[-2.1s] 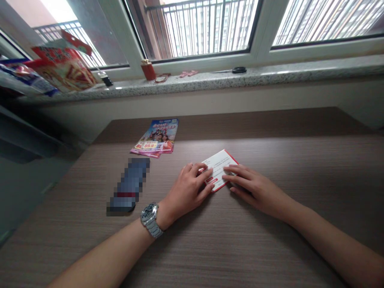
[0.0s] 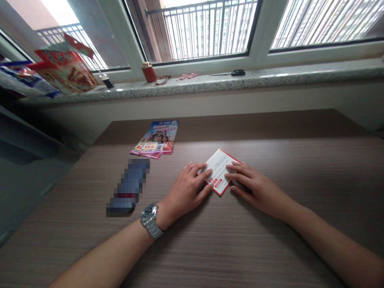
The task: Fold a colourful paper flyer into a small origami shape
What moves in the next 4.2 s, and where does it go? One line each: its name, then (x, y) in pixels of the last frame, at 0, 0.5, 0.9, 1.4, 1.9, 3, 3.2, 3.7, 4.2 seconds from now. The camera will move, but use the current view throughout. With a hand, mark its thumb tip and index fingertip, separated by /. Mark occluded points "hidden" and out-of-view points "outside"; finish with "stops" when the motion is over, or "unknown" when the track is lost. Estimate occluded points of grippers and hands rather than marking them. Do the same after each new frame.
left hand: (211, 186)/(215, 173) (211, 186)/(215, 173) (211, 187)/(215, 174) (213, 191)/(219, 179) stops

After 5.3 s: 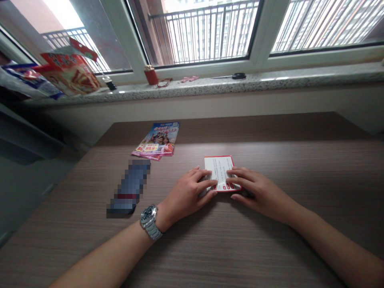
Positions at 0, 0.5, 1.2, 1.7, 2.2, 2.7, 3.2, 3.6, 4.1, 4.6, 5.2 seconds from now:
orange and white paper flyer: (220, 174) (220, 173) (220, 175) (220, 174) (220, 175) (220, 176) (220, 178) (221, 179) (221, 180) (221, 182) (222, 183)
left hand: (215, 193)/(218, 184) (214, 190)/(218, 185) (218, 200)/(218, 185) (213, 190)/(217, 188) (211, 189)/(217, 187) (212, 188)/(212, 187) (211, 187)/(212, 184) (210, 184)/(213, 174) (209, 183)/(212, 170) (211, 186)/(215, 175) (210, 185)/(211, 175)
right hand: (235, 194)/(227, 183) (239, 188)/(230, 185) (239, 187)/(230, 185) (238, 189)/(232, 186) (240, 185)/(233, 187) (239, 185)/(235, 187) (238, 185)/(235, 187) (236, 182)/(232, 177) (233, 179)/(228, 171) (231, 176)/(229, 170) (231, 181)/(232, 175)

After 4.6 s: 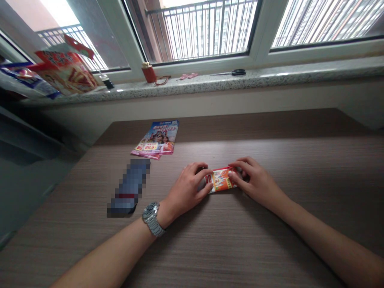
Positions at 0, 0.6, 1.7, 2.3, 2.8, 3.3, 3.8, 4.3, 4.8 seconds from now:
left hand: (211, 184)/(215, 173) (210, 183)/(211, 173) (210, 184)/(210, 174) (209, 178)/(216, 172) stops

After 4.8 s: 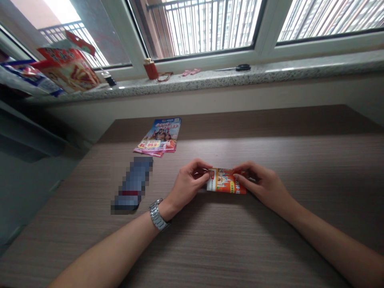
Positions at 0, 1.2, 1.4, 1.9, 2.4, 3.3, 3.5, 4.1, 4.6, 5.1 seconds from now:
orange and white paper flyer: (226, 182) (226, 186) (226, 187) (226, 187) (227, 189) (227, 192) (227, 187) (231, 175) stops
left hand: (213, 174)/(211, 171) (217, 180)/(222, 173) (216, 180)/(221, 174) (216, 180)/(221, 174) (217, 182)/(222, 176) (218, 183)/(225, 176) (217, 177)/(218, 163) (218, 174)/(217, 170) (219, 175)/(213, 170) (219, 175)/(214, 177)
right hand: (236, 177)/(234, 174) (236, 180)/(234, 177) (235, 180)/(234, 178) (234, 181)/(233, 179) (234, 180)/(231, 179) (231, 182)/(230, 186) (233, 179)/(232, 183) (238, 170)/(238, 175) (239, 168)/(239, 173) (241, 167)/(241, 173)

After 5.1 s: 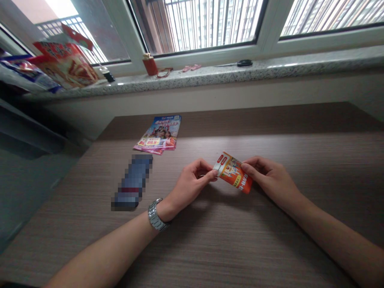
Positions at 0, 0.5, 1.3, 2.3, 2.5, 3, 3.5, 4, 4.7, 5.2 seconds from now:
orange and white paper flyer: (233, 172) (232, 172) (233, 171) (226, 188) (225, 189) (227, 195) (229, 194) (229, 177) stops
left hand: (220, 173)/(214, 174) (218, 171)/(211, 166) (217, 169)/(212, 175) (217, 172)/(215, 173) (215, 173)/(216, 174) (218, 176)/(219, 177) (219, 173)/(220, 173) (219, 170)/(218, 174) (218, 170)/(218, 173) (223, 176)/(220, 179)
right hand: (241, 165)/(241, 171) (240, 165)/(240, 170) (241, 164)/(241, 169) (233, 182)/(232, 186) (233, 183)/(233, 187) (233, 187)/(231, 190) (234, 187)/(234, 192) (236, 175)/(236, 179) stops

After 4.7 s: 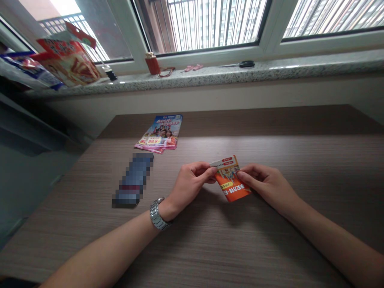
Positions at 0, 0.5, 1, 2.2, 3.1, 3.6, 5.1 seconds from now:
orange and white paper flyer: (230, 178) (230, 178) (231, 175) (231, 172) (232, 170) (232, 168) (230, 180)
left hand: (219, 169)/(218, 172) (223, 175)/(221, 179) (226, 178)/(227, 177) (228, 182)/(227, 182) (228, 183)/(226, 185) (229, 185)/(227, 186) (216, 168)/(212, 174)
right hand: (238, 174)/(236, 179) (238, 174)/(237, 178) (239, 172)/(238, 176) (240, 169)/(239, 174) (241, 169)/(241, 174) (242, 167)/(240, 172) (236, 176)/(234, 179)

